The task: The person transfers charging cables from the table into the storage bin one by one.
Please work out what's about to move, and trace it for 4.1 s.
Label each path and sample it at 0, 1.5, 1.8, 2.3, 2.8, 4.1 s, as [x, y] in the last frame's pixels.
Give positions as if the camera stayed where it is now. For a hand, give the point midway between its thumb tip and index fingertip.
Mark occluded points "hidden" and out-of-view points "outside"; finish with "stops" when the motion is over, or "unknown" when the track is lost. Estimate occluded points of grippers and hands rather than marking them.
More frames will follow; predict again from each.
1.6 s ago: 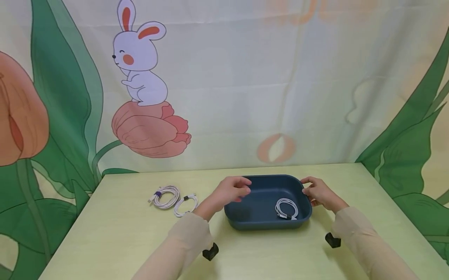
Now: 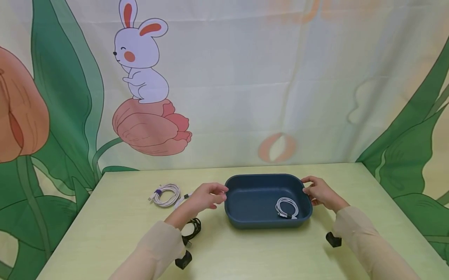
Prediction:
left hand: [222, 188] [203, 196] [199, 198] [192, 198] [189, 199] [182, 203]

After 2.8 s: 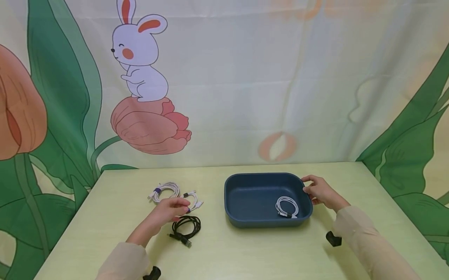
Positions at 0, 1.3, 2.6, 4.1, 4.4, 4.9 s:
left hand: [188, 198] [181, 203] [182, 208] [184, 212] stops

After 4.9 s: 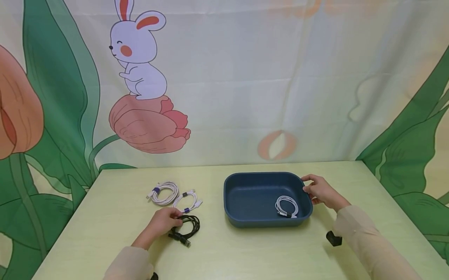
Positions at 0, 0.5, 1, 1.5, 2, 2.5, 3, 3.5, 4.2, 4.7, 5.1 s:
coiled black charging cable: [184, 228] [184, 226] [184, 226] [184, 225] [187, 222] [190, 220] [192, 214] [195, 211] [198, 206] [204, 204] [209, 202]
left hand: [183, 211] [182, 210] [182, 209] [182, 208] [184, 205] [186, 203] [189, 197] [192, 195] [193, 192] [198, 190] [202, 188]

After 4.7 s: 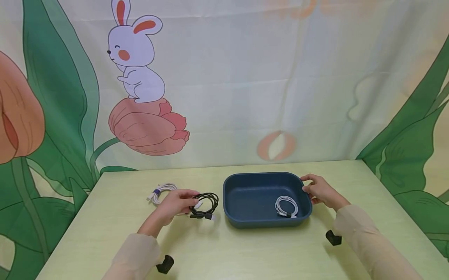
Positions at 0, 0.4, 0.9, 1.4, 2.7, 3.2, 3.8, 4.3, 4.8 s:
coiled black charging cable: [203, 205] [209, 203] [215, 201] [223, 200] [240, 197] [247, 197] [254, 199] [260, 201] [263, 202]
left hand: [197, 191] [202, 189] [207, 188] [215, 186] [229, 183] [235, 183] [241, 185] [247, 187] [250, 188]

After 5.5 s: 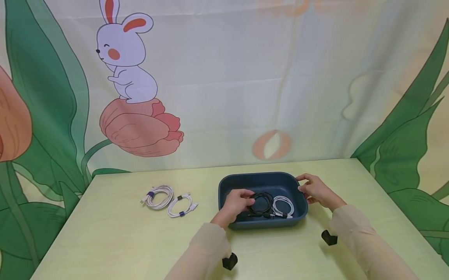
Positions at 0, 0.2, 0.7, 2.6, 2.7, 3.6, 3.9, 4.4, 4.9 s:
left hand: [247, 190] [247, 191] [248, 193] [247, 196] [247, 196] [245, 190] [244, 188] [241, 183] [234, 181]

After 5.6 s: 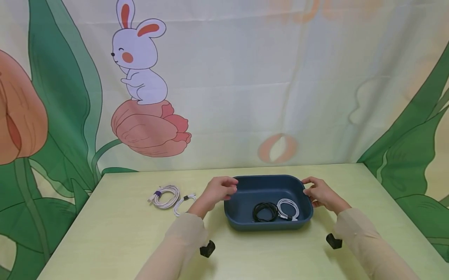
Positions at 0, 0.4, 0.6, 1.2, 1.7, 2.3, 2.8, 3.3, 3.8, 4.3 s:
left hand: [231, 180] [224, 179] [221, 179] [213, 182] [207, 185] [199, 190] [194, 191] [189, 192] [185, 194] [183, 196]

